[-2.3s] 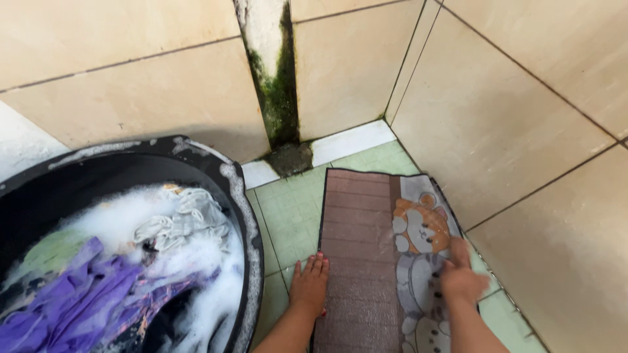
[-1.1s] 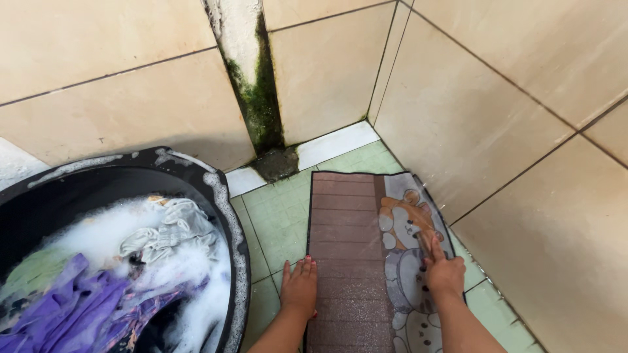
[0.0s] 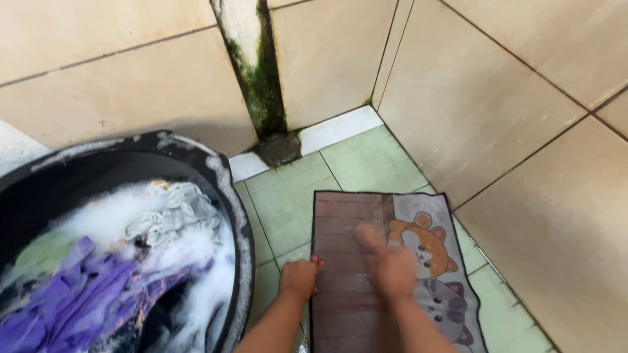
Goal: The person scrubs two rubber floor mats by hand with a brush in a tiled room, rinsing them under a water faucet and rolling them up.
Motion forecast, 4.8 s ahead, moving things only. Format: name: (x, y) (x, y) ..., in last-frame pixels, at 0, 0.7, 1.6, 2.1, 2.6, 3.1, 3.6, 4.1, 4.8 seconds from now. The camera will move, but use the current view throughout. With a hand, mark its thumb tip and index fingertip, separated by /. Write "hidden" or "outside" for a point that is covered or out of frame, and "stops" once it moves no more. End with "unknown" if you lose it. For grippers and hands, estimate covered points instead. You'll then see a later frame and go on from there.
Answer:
cartoon cat floor mat with black rubber backing: (391, 284) (382, 278) (389, 274) (386, 274) (378, 278) (388, 310) (389, 301) stops
wooden scrub brush: (374, 242) (423, 231) (311, 231) (356, 223) (401, 236) (433, 266) (388, 232) (391, 237) (450, 244)
left hand: (313, 290)/(318, 263) (307, 289)/(318, 261) (314, 268)/(314, 273) (312, 268)/(312, 273) (315, 262)/(319, 242) (322, 288)/(324, 271) (322, 313)/(324, 273) (325, 315)/(321, 289) (325, 308)/(323, 277)
right hand: (370, 258)/(381, 259) (419, 239)/(424, 228) (331, 237)/(334, 227) (354, 221)/(372, 225) (396, 249)/(407, 227) (422, 269)/(443, 262) (381, 245)/(390, 223) (385, 250)/(395, 236) (435, 252)/(448, 228)

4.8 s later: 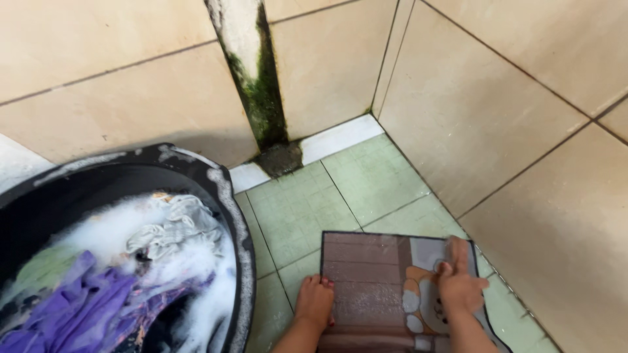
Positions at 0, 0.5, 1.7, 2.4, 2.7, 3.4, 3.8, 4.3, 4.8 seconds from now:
cartoon cat floor mat with black rubber backing: (398, 316) (399, 313) (399, 310) (397, 310) (395, 312) (393, 307) (395, 302) (382, 296) (383, 297)
wooden scrub brush: (457, 255) (409, 248) (446, 248) (452, 256) (340, 259) (448, 255) (426, 234) (448, 205) (352, 276)
left hand: (329, 320)/(327, 288) (329, 327)/(330, 284) (327, 317)/(328, 279) (326, 323)/(328, 282) (324, 317)/(326, 282) (330, 270)/(327, 266) (334, 232)/(337, 224) (338, 320)/(343, 308) (322, 308)/(317, 285)
right hand: (442, 264)/(454, 238) (405, 265)/(415, 239) (432, 269)/(439, 261) (430, 260)/(441, 243) (345, 277)/(341, 252) (435, 263)/(453, 253) (419, 242)/(435, 234) (436, 217)/(463, 215) (362, 294)/(368, 286)

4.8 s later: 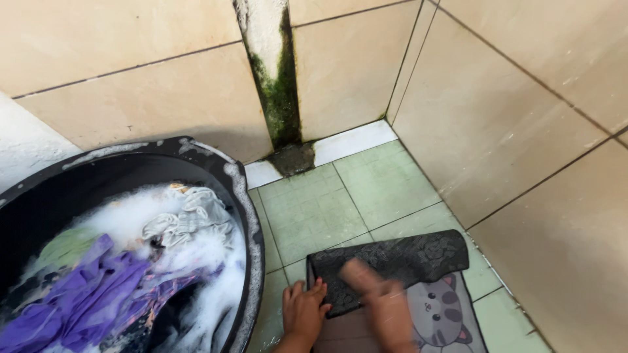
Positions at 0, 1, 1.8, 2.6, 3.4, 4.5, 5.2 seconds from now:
cartoon cat floor mat with black rubber backing: (391, 299) (394, 289) (396, 287) (395, 284) (399, 285) (384, 314) (398, 286)
wooden scrub brush: (360, 277) (410, 247) (383, 243) (376, 233) (460, 253) (419, 258) (333, 234)
left hand: (329, 306)/(326, 283) (336, 294)/(331, 274) (329, 316)/(332, 273) (328, 311)/(333, 271) (348, 277)/(335, 273) (317, 274)/(299, 268) (342, 319)/(328, 264)
right hand: (369, 296)/(375, 288) (408, 262)/(416, 246) (379, 252)/(402, 246) (379, 246)/(384, 222) (456, 254)/(478, 263) (419, 262)/(436, 267) (339, 246)/(343, 236)

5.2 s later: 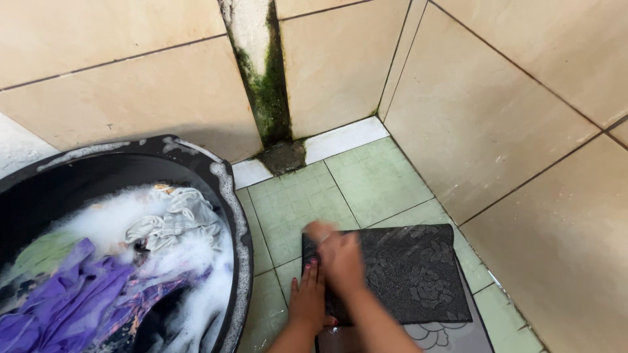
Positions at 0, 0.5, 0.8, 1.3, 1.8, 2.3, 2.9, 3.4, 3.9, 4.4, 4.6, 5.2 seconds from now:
cartoon cat floor mat with black rubber backing: (389, 288) (384, 291) (384, 288) (387, 291) (388, 287) (385, 292) (381, 297) (392, 304) (394, 321) (402, 303) (398, 303) (395, 300)
wooden scrub brush: (322, 236) (405, 237) (398, 238) (373, 253) (328, 247) (384, 261) (463, 290) (484, 271) (492, 321) (349, 263) (443, 258) (469, 263)
left hand: (332, 323)/(318, 266) (310, 307)/(321, 270) (315, 309)/(320, 268) (318, 301)/(321, 267) (321, 302)/(322, 267) (319, 273)/(315, 261) (318, 286)/(297, 272) (325, 272)/(317, 274) (316, 330)/(299, 307) (331, 319)/(321, 263) (330, 317)/(323, 258) (333, 317)/(325, 258)
right hand: (328, 248)/(332, 238) (387, 242)/(399, 237) (393, 253)/(398, 229) (375, 271)/(383, 249) (331, 262)/(340, 244) (375, 274)/(402, 264) (453, 292)/(469, 307) (474, 271)/(481, 292) (484, 318)/(509, 332) (355, 280)/(352, 259) (430, 268)/(444, 243) (450, 264)/(463, 243)

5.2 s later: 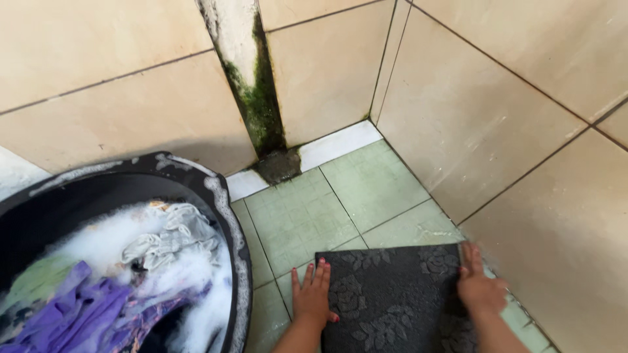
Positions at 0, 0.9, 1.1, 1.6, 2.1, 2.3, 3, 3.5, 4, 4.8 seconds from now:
cartoon cat floor mat with black rubber backing: (396, 302) (393, 296) (394, 299) (390, 198) (379, 262) (378, 250) stops
wooden scrub brush: (470, 260) (414, 243) (408, 252) (425, 203) (431, 264) (391, 275) (360, 274) (335, 288) (323, 286) (425, 244)
left hand: (336, 322)/(325, 263) (324, 266)/(326, 252) (324, 265)/(322, 254) (308, 230)/(306, 215) (329, 330)/(321, 296) (328, 325)/(319, 284) (320, 309)/(318, 273) (322, 312)/(315, 271) (320, 317)/(314, 271) (320, 318)/(314, 271)
right hand: (451, 262)/(463, 241) (418, 265)/(429, 248) (410, 272)/(423, 251) (419, 223)/(447, 203) (421, 280)/(440, 274) (388, 289)/(404, 265) (362, 283)/(369, 277) (339, 300)/(341, 275) (330, 294)/(335, 268) (411, 248)/(421, 232)

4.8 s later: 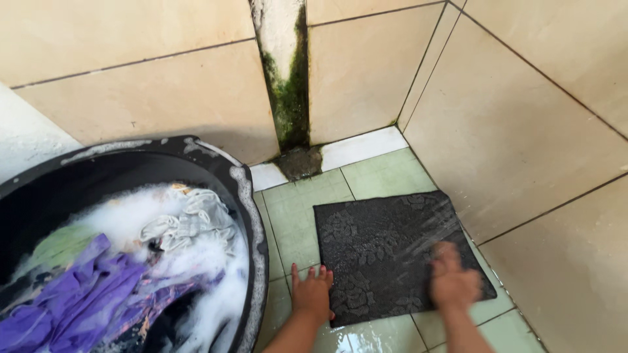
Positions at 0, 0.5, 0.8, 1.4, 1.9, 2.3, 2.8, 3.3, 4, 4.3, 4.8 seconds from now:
cartoon cat floor mat with black rubber backing: (398, 255) (398, 255) (413, 293) (414, 291) (414, 291) (414, 291) (414, 291) (415, 292) (370, 286) stops
wooden scrub brush: (446, 259) (424, 271) (446, 320) (454, 265) (435, 257) (340, 246) (357, 236) (468, 270) (379, 241) (387, 230) (403, 252)
left hand: (332, 320)/(329, 272) (329, 320)/(328, 275) (334, 327)/(334, 289) (338, 327)/(338, 276) (335, 332)/(337, 280) (335, 327)/(337, 277) (333, 326)/(337, 277) (373, 334)/(359, 282) (323, 329)/(335, 276) (325, 323)/(338, 275) (323, 344)/(335, 279)
right hand: (431, 261)/(442, 246) (403, 281)/(412, 262) (434, 327)/(454, 304) (446, 273)/(457, 254) (426, 260)/(432, 250) (338, 260)/(341, 239) (347, 242)/(355, 221) (453, 275)/(476, 260) (387, 251)/(389, 256) (375, 242)/(392, 239) (395, 261)/(403, 262)

